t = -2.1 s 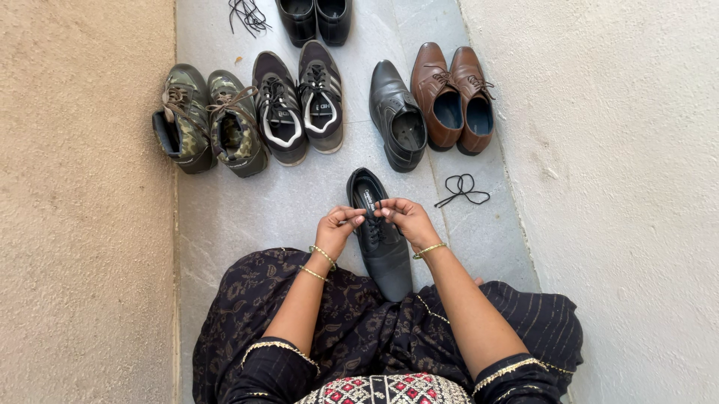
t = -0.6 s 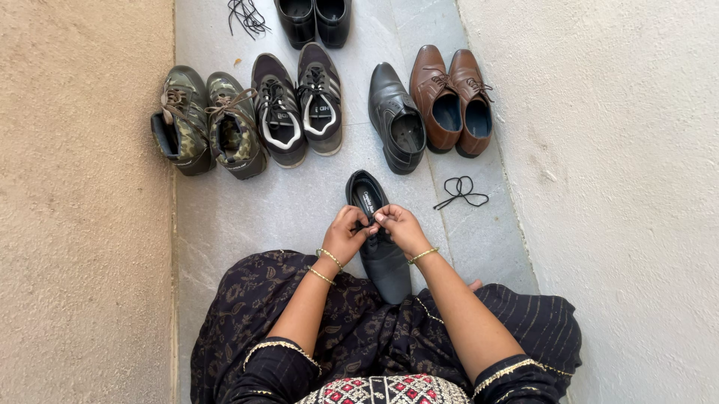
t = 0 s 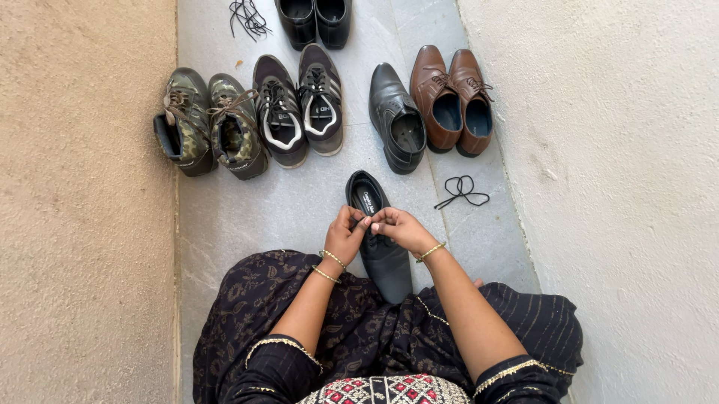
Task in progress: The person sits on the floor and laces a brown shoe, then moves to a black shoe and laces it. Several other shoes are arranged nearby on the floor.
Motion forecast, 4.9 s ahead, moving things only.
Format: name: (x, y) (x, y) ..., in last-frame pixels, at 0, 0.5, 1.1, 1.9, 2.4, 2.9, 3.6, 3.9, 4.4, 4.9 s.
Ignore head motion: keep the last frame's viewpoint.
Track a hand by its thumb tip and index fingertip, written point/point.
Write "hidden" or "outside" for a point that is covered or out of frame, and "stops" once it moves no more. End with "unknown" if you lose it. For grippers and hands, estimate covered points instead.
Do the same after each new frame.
left hand: (369, 218)/(359, 221) (363, 215)/(356, 220) (356, 216)/(352, 224) (346, 225)/(342, 235) (369, 237)/(358, 222) (364, 223)/(357, 225) (368, 225)/(358, 230) (376, 236)/(360, 231) (371, 236)/(364, 233) (369, 240)/(362, 237)
right hand: (374, 226)/(372, 224) (374, 233)/(375, 223) (391, 221)/(393, 219) (399, 230)/(403, 227) (385, 240)/(395, 233) (385, 237)/(394, 234) (392, 230)/(393, 228) (400, 236)/(400, 236) (390, 245)/(399, 240) (395, 241)/(400, 238)

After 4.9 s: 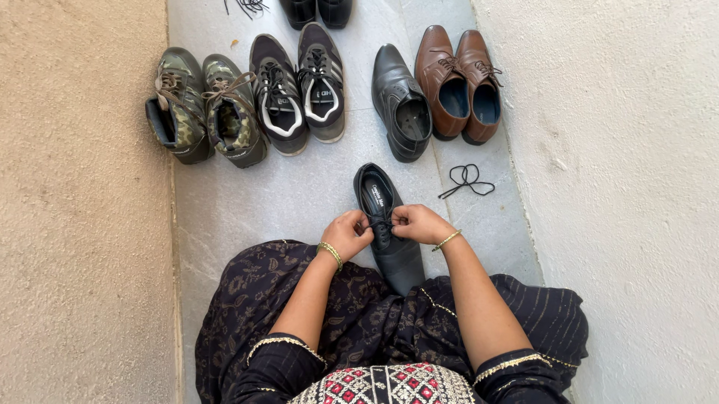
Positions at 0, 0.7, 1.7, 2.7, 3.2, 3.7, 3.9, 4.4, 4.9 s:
left hand: (370, 232)/(363, 229) (372, 219)/(366, 212) (355, 201)/(355, 205) (384, 232)/(374, 223) (381, 235)/(369, 240) (370, 228)/(368, 237) (369, 229)/(369, 238) (383, 230)/(378, 239) (372, 222)/(364, 231)

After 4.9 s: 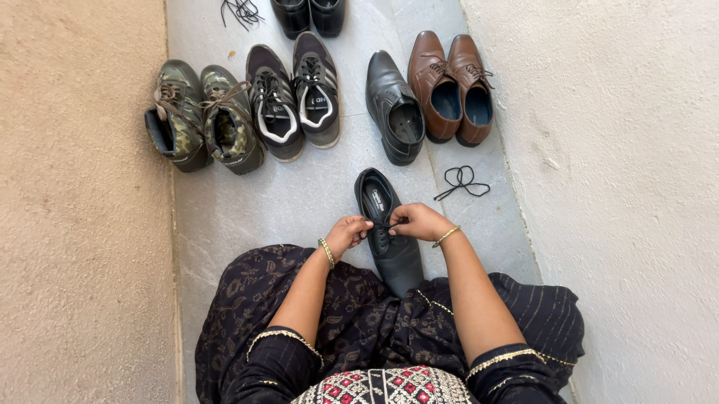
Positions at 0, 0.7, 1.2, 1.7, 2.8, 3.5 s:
black leather dress shoe with black laces: (389, 232) (384, 253) (389, 164) (352, 145) (396, 9) (387, 16)
left hand: (369, 223)/(362, 232) (364, 254)/(328, 215) (364, 256)/(331, 220) (365, 259)/(328, 222) (388, 249)/(354, 222) (380, 244)/(360, 208)
right hand: (391, 234)/(392, 226) (398, 227)/(386, 228) (415, 176)/(427, 168) (353, 158)/(361, 162) (401, 27)/(407, 14) (400, 141)/(392, 123)

